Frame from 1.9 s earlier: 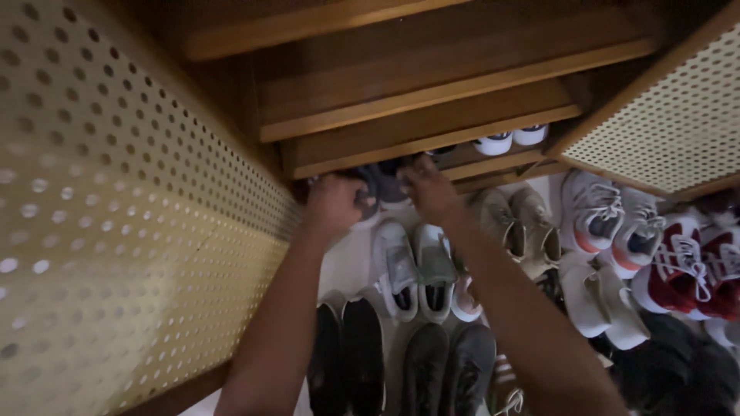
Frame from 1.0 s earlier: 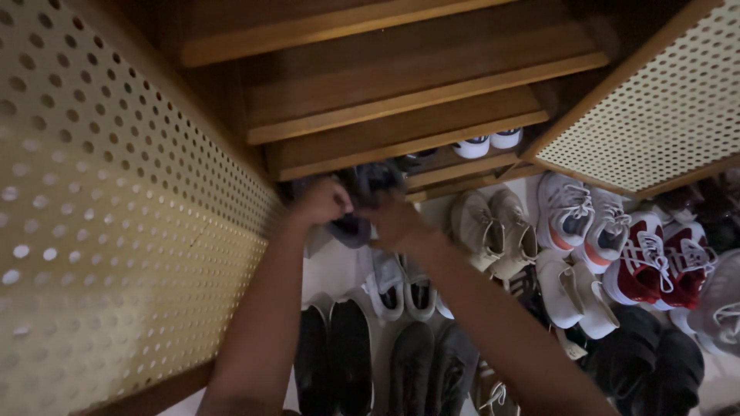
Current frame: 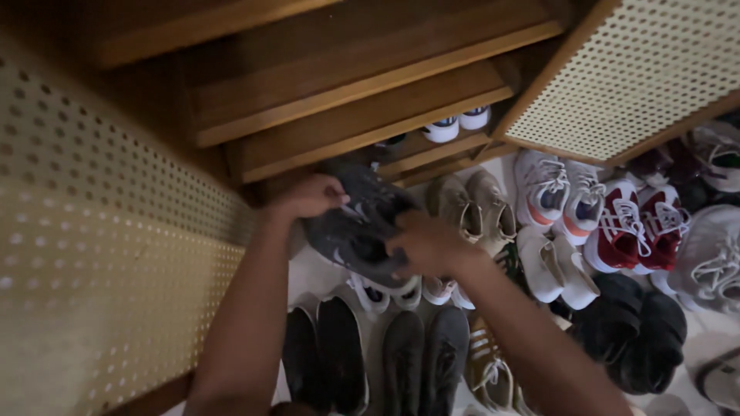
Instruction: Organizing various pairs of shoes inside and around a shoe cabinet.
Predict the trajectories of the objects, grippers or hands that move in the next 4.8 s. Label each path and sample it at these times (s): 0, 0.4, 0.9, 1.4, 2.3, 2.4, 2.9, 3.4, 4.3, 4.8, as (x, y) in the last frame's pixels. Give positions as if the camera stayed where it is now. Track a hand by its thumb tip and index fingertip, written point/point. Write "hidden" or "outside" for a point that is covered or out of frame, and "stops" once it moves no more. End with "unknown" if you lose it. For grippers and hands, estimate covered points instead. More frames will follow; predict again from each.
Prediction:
gray Nike sneaker: (347, 240) (386, 253) (443, 251) (486, 278) (384, 331) (371, 342) (300, 415) outside outside outside
gray Nike sneaker: (376, 202) (414, 203) (480, 236) (526, 267) (448, 298) (432, 307) (392, 347) (418, 374) outside outside
left hand: (347, 201)/(340, 200) (403, 209)/(390, 205) (497, 277)/(484, 273) (502, 379)/(508, 346) outside outside outside outside outside outside
right hand: (399, 280)/(391, 256) (426, 312)/(427, 282) (477, 355)/(490, 326) (526, 392)/(539, 361) outside outside outside outside outside outside

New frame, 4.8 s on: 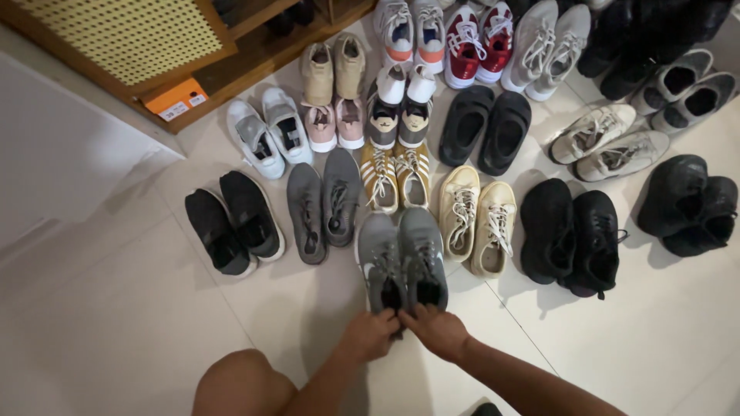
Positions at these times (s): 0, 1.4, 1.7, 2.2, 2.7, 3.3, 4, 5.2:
gray Nike sneaker: (380, 263) (493, 115) (502, 101) (498, 118) stops
gray Nike sneaker: (422, 260) (512, 123) (516, 116) (535, 161) stops
left hand: (393, 340)/(395, 327) (470, 174)/(479, 159) (466, 146)/(476, 124) (477, 163)/(478, 133) (482, 183)/(480, 148) (330, 179)/(314, 155) (264, 172)/(250, 152) (217, 98)/(211, 81)
right hand: (420, 332)/(403, 314) (519, 173)/(510, 155) (529, 157)/(519, 139) (517, 169)/(520, 143) (516, 187)/(519, 155) (378, 178)/(372, 137) (276, 166)/(267, 128) (224, 79)/(221, 43)

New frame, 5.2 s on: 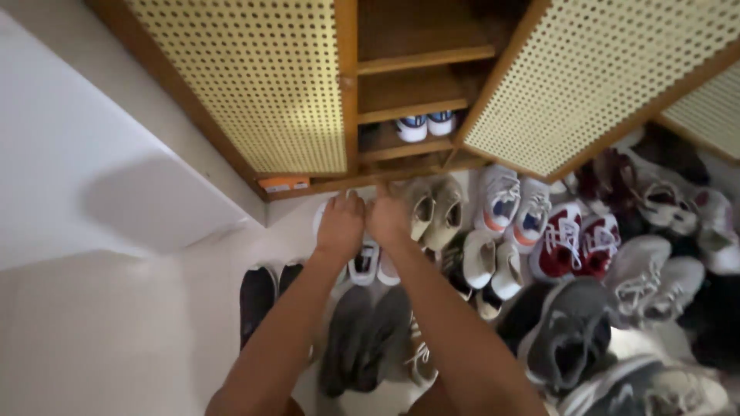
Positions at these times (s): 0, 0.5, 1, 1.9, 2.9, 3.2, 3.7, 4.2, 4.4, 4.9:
wood-framed rattan cabinet door: (260, 81) (260, 81) (149, 110) (143, 141) stops
dark strappy sandal: hidden hidden (367, 136) hidden (379, 135) (365, 141) (346, 155) (346, 174) (347, 178) (353, 169)
dark strappy sandal: hidden hidden (378, 129) (417, 119) (396, 134) (386, 143) (383, 154) (395, 155) (395, 169) (376, 179)
left hand: (361, 219)/(361, 204) (356, 179)/(361, 151) (347, 236)/(332, 223) (313, 202)/(310, 192) (370, 184)/(368, 152) (361, 193)/(367, 162) (366, 187)/(341, 175) (339, 195)/(327, 189) (333, 200)/(326, 194) (349, 192)/(342, 191)
right hand: (370, 203)/(379, 178) (378, 198)/(385, 175) (383, 191)/(392, 176) (398, 150)/(400, 129) (373, 185)/(374, 164) (367, 209)/(359, 189) (391, 181)/(406, 171) (399, 179)/(398, 179) (401, 199)/(396, 204) (377, 202)/(373, 193)

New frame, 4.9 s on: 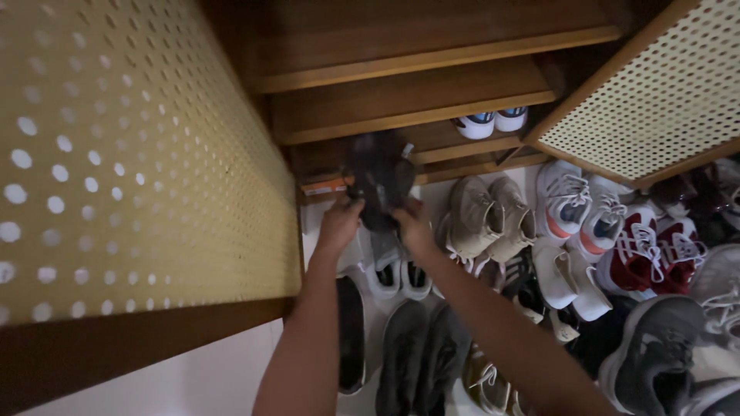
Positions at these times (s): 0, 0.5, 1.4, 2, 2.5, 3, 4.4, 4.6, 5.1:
dark strappy sandal: (368, 177) (359, 180) (347, 186) (340, 237) (318, 259) (314, 247) (345, 229) stops
dark strappy sandal: (392, 186) (382, 193) (395, 190) (406, 242) (368, 255) (345, 245) (332, 208) stops
blue sneaker with white sole: (474, 125) (474, 125) (474, 125) (474, 125) (474, 125) (474, 125) (474, 125) (474, 125) (494, 99)
left hand: (364, 201)/(356, 200) (356, 216)/(345, 205) (336, 210)/(334, 198) (335, 254)/(339, 255) (317, 273)/(319, 275) (316, 274)/(304, 267) (357, 194)/(354, 183) (354, 190)/(352, 179) (350, 188)/(351, 177)
right hand: (394, 212)/(389, 201) (371, 229)/(381, 207) (413, 224)/(420, 195) (439, 255)/(440, 257) (394, 260)/(391, 258) (363, 271)/(364, 252) (450, 197)/(456, 188) (461, 170)/(469, 140) (470, 116)/(505, 82)

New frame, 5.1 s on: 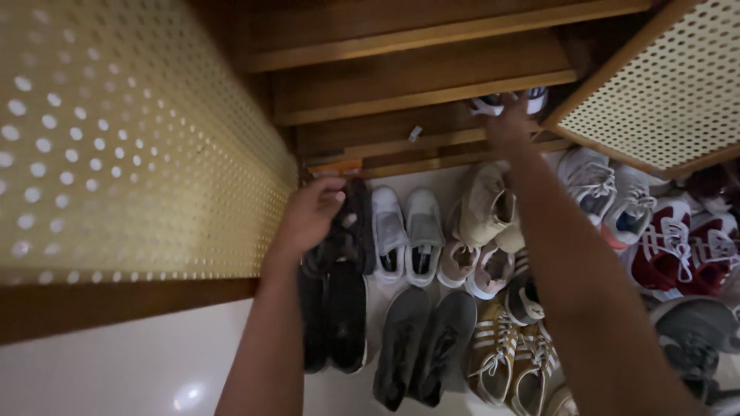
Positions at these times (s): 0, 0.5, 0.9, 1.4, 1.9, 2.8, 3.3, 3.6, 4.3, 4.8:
blue sneaker with white sole: (490, 106) (478, 119) (433, 156) (402, 199) (388, 240) (346, 239) (348, 253) (352, 254) (346, 276) (348, 266)
blue sneaker with white sole: (533, 99) (533, 99) (533, 99) (533, 99) (533, 99) (485, 104) (474, 115) (482, 113) (450, 158) (415, 185)
left hand: (338, 198)/(340, 185) (339, 197)/(339, 185) (358, 206)/(356, 189) (383, 232)/(398, 206) (382, 278)/(390, 251) (380, 270)/(370, 240) (355, 243)/(350, 226) (362, 236)/(357, 219) (382, 226)/(380, 215) (388, 232)/(383, 225)
right hand: (474, 116)/(514, 78) (464, 130)/(486, 106) (445, 172)/(452, 163) (393, 225)/(406, 217) (468, 162)/(476, 152) (476, 119)/(480, 83) (466, 128)/(477, 95) (470, 129)/(488, 97) (461, 169)/(473, 145) (439, 222)/(442, 197)

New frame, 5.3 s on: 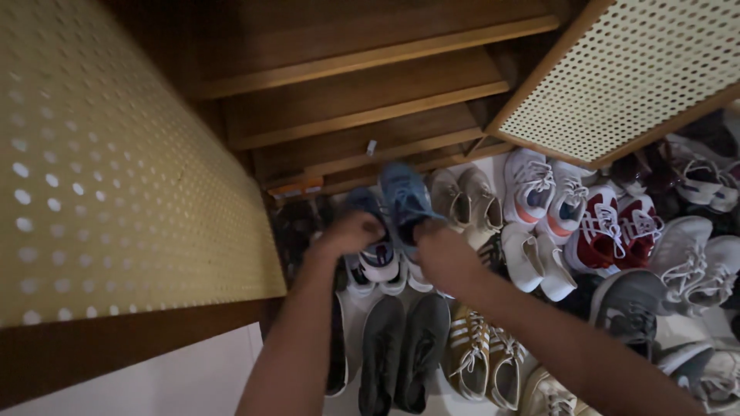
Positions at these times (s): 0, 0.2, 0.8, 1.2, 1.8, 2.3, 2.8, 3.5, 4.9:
blue sneaker with white sole: (370, 235) (369, 238) (369, 230) (369, 229) (364, 228) (349, 242) stops
blue sneaker with white sole: (407, 208) (403, 221) (405, 225) (411, 225) (401, 223) (384, 240) stops
left hand: (381, 235)/(376, 235) (389, 243)/(384, 240) (378, 260)/(380, 252) (379, 260)/(384, 247) (369, 264)/(377, 250) (376, 216)/(373, 214) (411, 202)/(403, 199) (458, 221)/(443, 203) unknown
right hand: (416, 257)/(422, 243) (422, 256)/(416, 243) (407, 252)/(411, 244) (396, 226)/(414, 223) (398, 248)/(403, 244) (378, 231)/(382, 224) (389, 237)/(390, 229) (463, 236)/(472, 194) unknown

